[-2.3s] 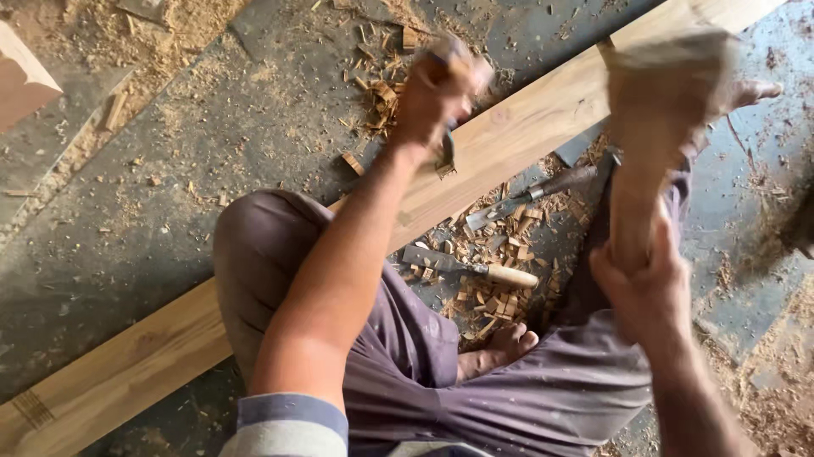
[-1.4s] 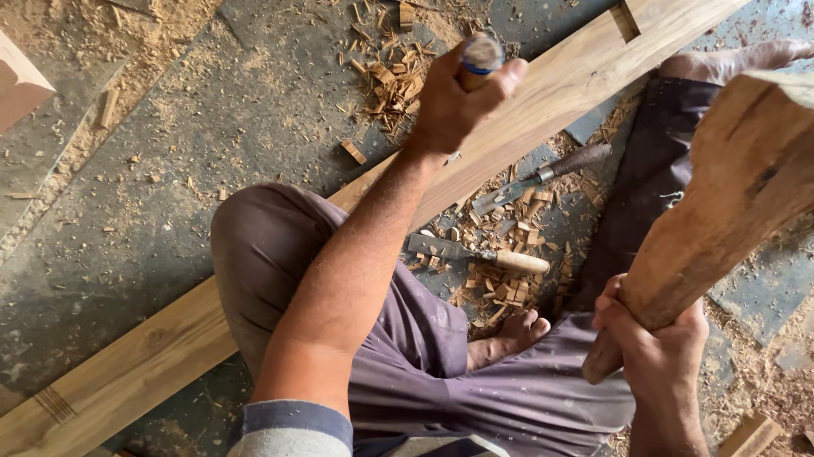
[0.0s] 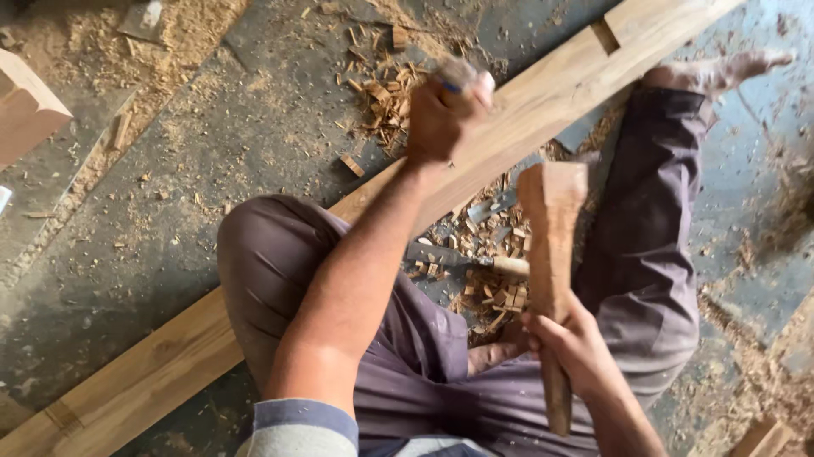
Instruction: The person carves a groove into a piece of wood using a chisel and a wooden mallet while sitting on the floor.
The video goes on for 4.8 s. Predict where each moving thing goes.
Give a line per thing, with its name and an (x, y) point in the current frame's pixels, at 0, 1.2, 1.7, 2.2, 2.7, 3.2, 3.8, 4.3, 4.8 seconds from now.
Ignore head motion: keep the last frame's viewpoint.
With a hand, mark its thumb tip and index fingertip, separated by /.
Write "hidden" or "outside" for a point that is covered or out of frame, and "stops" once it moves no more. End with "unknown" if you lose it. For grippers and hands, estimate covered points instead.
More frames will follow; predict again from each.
wood-handled chisel with blue rings: (453, 91) (466, 89) (469, 95) (473, 102) (476, 109) (462, 92) (475, 93) (484, 97) (505, 118)
wooden mallet: (551, 260) (593, 252) (537, 132) (531, 141) (521, 257) (516, 259) (513, 259) (514, 257) (743, 298)
left hand: (488, 84)/(479, 84) (508, 94)/(492, 98) (525, 123)/(510, 115) (524, 142)/(505, 137) (512, 124)/(506, 113) (503, 92)/(479, 107) (514, 98)/(490, 105) (519, 103)/(500, 103) (539, 125)/(513, 121)
right hand: (533, 316)/(534, 288) (577, 332)/(557, 340) (586, 256)/(609, 215) (564, 264)/(586, 227) (522, 311)/(512, 323) (516, 309)/(508, 319) (515, 310)/(506, 317) (517, 308)/(507, 316) (661, 286)/(665, 273)

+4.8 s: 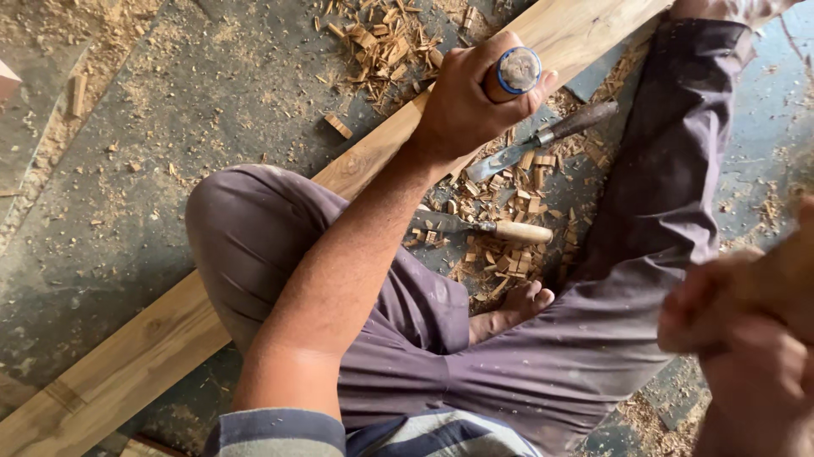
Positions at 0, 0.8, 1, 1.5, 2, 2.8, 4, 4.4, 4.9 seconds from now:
wood-handled chisel with blue rings: (510, 79) (513, 82) (523, 86) (515, 87) (485, 46) (483, 75) (536, 74) (449, 76) (469, 73)
wooden mallet: (769, 286) (685, 132) (665, 139) (623, 155) (669, 162) (584, 126) (548, 217) (598, 208) (780, 228)
left hand: (550, 87)/(519, 83) (532, 94)/(518, 83) (547, 94)/(529, 84) (535, 104)/(518, 98) (527, 53)/(506, 60) (522, 80)/(512, 67) (539, 101)/(536, 76) (503, 70)/(472, 85) (513, 71)/(479, 85)
right hand: (678, 270)/(683, 255) (612, 282)/(648, 220) (630, 272)/(667, 213) (597, 304)/(590, 261) (621, 312)/(602, 307) (621, 284)/(656, 223) (544, 295)/(530, 286) (576, 317)/(559, 309) (684, 377)/(641, 340)

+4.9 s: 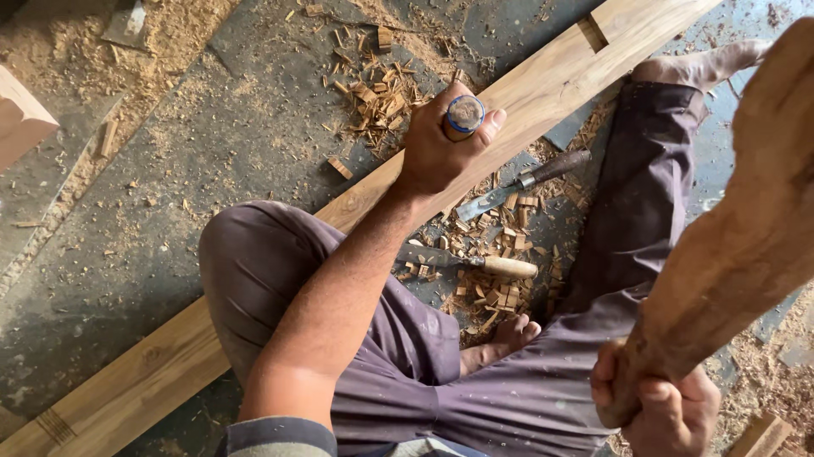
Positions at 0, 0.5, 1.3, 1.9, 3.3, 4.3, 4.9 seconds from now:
wood-handled chisel with blue rings: (462, 121) (490, 140) (451, 161) (423, 95) (445, 140) (430, 91) (408, 113)
wooden mallet: (731, 248) (629, 162) (519, 219) (500, 239) (504, 142) (591, 261) (588, 260)
left hand: (499, 119)/(471, 130) (510, 147)/(485, 151) (479, 156)/(460, 158) (473, 99)/(453, 112) (491, 141)/(484, 125) (456, 102)/(440, 74) (447, 92)/(427, 109)
right hand: (665, 384)/(626, 356) (583, 301)/(611, 257) (520, 285)/(511, 266) (493, 299)/(482, 297) (547, 266)/(576, 261) (566, 340)/(548, 342) (563, 344)/(538, 336)

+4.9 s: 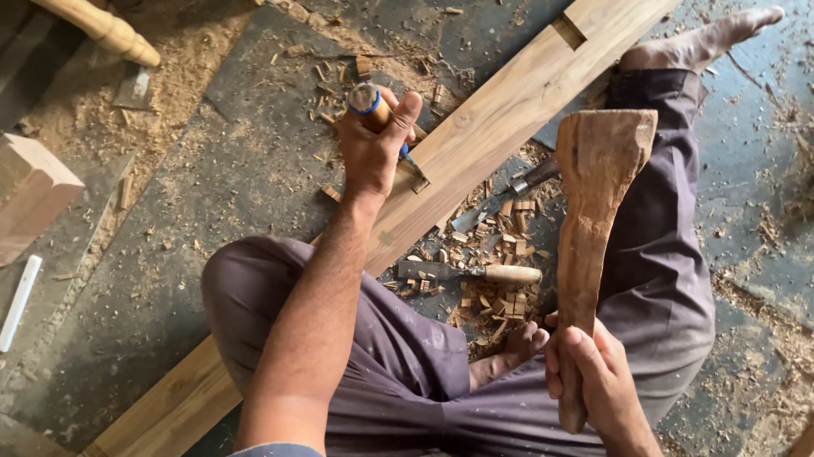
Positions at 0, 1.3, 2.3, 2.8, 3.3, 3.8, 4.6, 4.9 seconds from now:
wood-handled chisel with blue rings: (384, 124) hidden (438, 119) (456, 130) (427, 136) (475, 183) (506, 224) (512, 225)
wooden mallet: (588, 241) (519, 146) (756, 294) (567, 106) (545, 146) (565, 273) (581, 311) (581, 311)
long wooden plank with grooves: (404, 216) (404, 216) (404, 216) (404, 216) (404, 216) (404, 216) (381, 216) (388, 217)
left hand: (416, 99)/(402, 118) (466, 135)/(450, 134) (468, 126)/(455, 112) (485, 146)/(473, 129) (451, 144)/(451, 144) (493, 171)/(488, 157) (387, 202)/(368, 182) (400, 206)/(375, 174)
right hand: (573, 329)/(549, 325) (547, 272)/(577, 265) (631, 307)/(622, 291) (587, 248)/(599, 247) (562, 265)/(577, 279) (552, 324)/(589, 273) (491, 280)/(484, 276) (495, 278)/(487, 277)

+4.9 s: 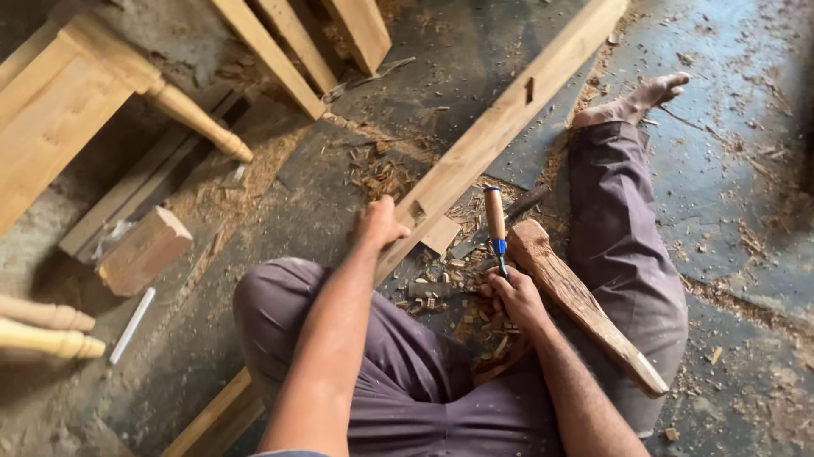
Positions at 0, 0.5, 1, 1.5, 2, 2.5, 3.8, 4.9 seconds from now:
wood-handled chisel with blue rings: (497, 230) (443, 225) (367, 133) (386, 130) hidden hidden hidden (341, 130)
long wooden plank with grooves: (401, 241) (437, 112) stops
left hand: (409, 232)/(388, 210) (438, 199)/(457, 197) (395, 118)/(385, 130) (402, 126)/(395, 132) (398, 140)/(404, 135) (397, 150)/(406, 150) (374, 134)/(399, 142) (377, 133)/(361, 128)
right hand: (491, 277)/(486, 278) (455, 277)/(442, 282) (459, 112)/(448, 100) (335, 123)/(352, 121) (314, 119)/(357, 137) (314, 132)/(364, 146) (328, 97)/(346, 128) (405, 54)/(389, 106)

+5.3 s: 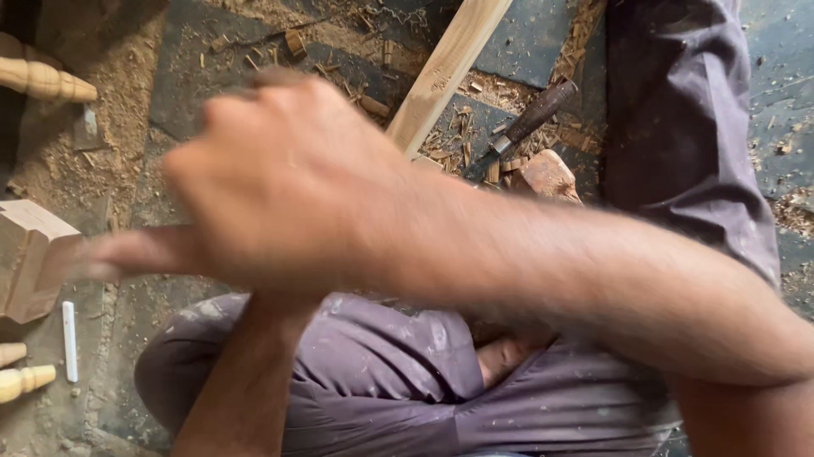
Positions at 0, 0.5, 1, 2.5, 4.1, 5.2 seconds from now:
left hand: (311, 196)/(299, 183) (293, 203)/(302, 181) (288, 192)/(315, 164) (261, 194)/(337, 154) (369, 131)/(361, 119) (338, 155)/(324, 159)
right hand: (100, 272)/(265, 226) (93, 307)/(268, 255) (132, 250)/(284, 226) (179, 265)/(312, 232) (161, 157)/(211, 109) (181, 151)/(230, 112)

